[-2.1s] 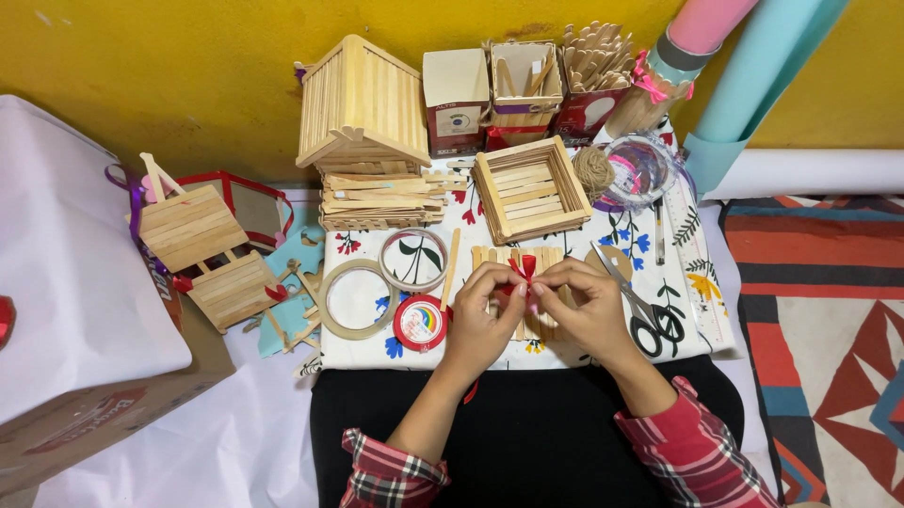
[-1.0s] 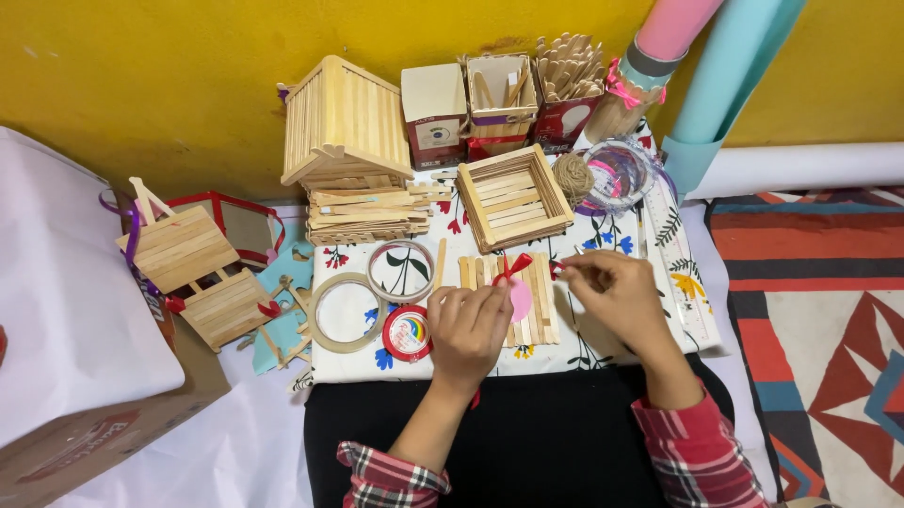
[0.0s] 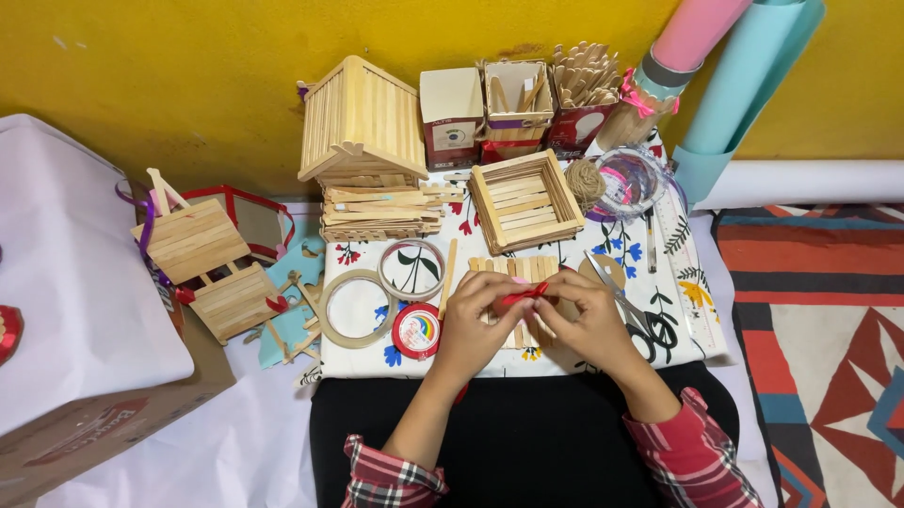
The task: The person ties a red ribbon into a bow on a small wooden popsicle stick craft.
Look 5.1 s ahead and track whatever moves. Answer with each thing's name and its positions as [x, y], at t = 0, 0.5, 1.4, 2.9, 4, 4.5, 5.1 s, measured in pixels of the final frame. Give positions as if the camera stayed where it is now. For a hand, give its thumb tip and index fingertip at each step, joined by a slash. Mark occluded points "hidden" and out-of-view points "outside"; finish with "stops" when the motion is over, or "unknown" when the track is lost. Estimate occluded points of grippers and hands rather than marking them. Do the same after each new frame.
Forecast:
left hand: [530, 304]/[527, 289] [519, 288]/[519, 287] [515, 287]/[499, 266] [525, 300]/[517, 284] [520, 292]/[526, 293] [525, 299]/[520, 299] [516, 294]/[501, 295]
right hand: [534, 301]/[532, 298] [519, 306]/[540, 247] [538, 284]/[541, 287] [537, 299]/[534, 297] [533, 298]/[540, 262] [538, 303]/[561, 262] [535, 301]/[555, 257]

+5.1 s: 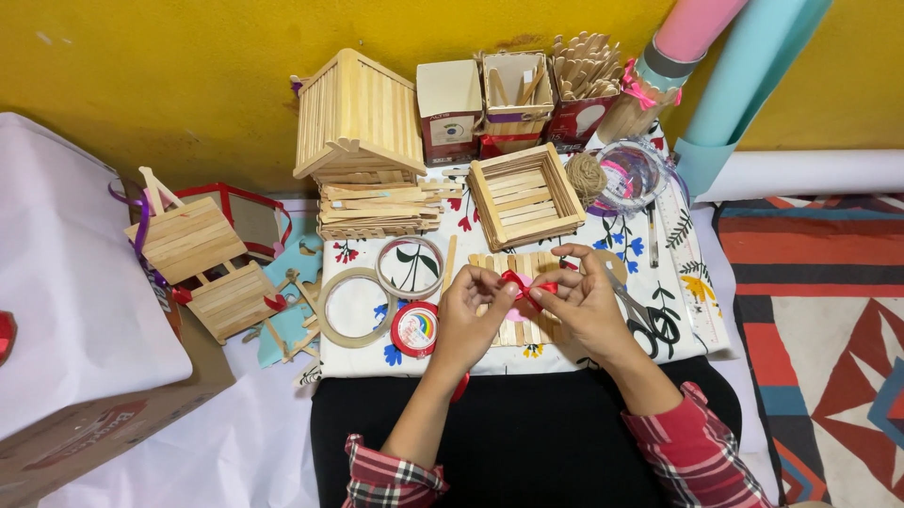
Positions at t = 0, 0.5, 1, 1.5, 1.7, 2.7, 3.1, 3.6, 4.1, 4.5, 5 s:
left hand: [515, 288]/[500, 289] [519, 291]/[513, 295] [500, 278]/[483, 246] [506, 310]/[500, 294] [500, 301]/[496, 303] [508, 306]/[507, 304] [504, 311]/[500, 296] [508, 309]/[507, 296] [522, 308]/[505, 295] [497, 297]/[501, 281] [469, 281]/[476, 268]
right hand: [533, 294]/[554, 250] [531, 288]/[528, 276] [527, 294]/[528, 292] [534, 296]/[537, 298] [534, 298]/[541, 298] [528, 299]/[546, 290] [548, 298]/[526, 304] [553, 294]/[528, 296] [550, 307]/[537, 307] [555, 298]/[535, 291] [546, 304]/[526, 303]

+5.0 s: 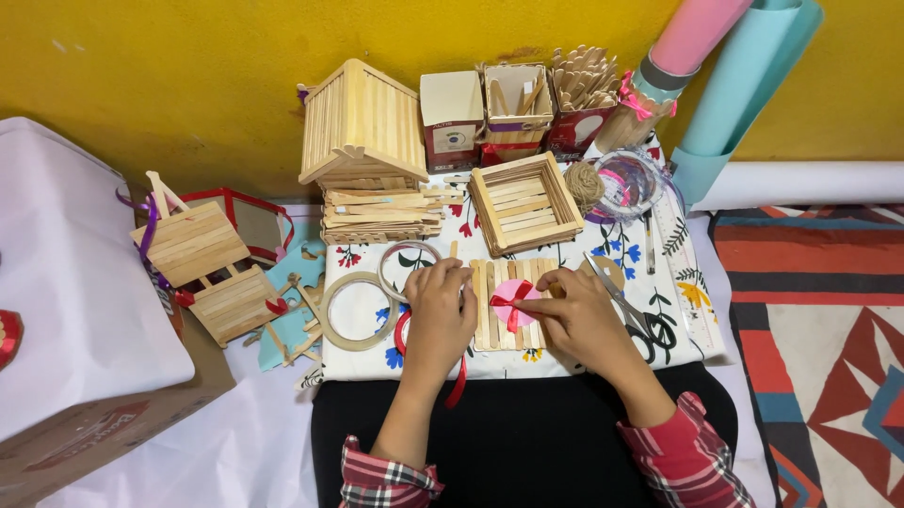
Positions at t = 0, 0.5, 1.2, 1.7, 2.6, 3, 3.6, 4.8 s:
red ribbon bow: [514, 303] [513, 303] [491, 310] [512, 299] [520, 312] [520, 314] [522, 316] [560, 241]
popsicle stick panel with pink circle: [514, 303] [514, 303] [496, 311] [515, 295] [526, 310] [525, 309] [526, 311] [560, 232]
left hand: [467, 287]/[474, 274] [482, 297]/[480, 280] [475, 298]/[475, 293] [509, 306]/[497, 291] [523, 327]/[507, 302] [511, 340]/[503, 295] [513, 338]/[489, 270] [476, 261]/[474, 237]
right hand: [542, 310]/[523, 308] [574, 296]/[566, 286] [548, 302]/[562, 274] [560, 289]/[576, 254] [527, 326]/[549, 280] [531, 323]/[549, 277] [535, 321]/[552, 269] [584, 269]/[579, 236]

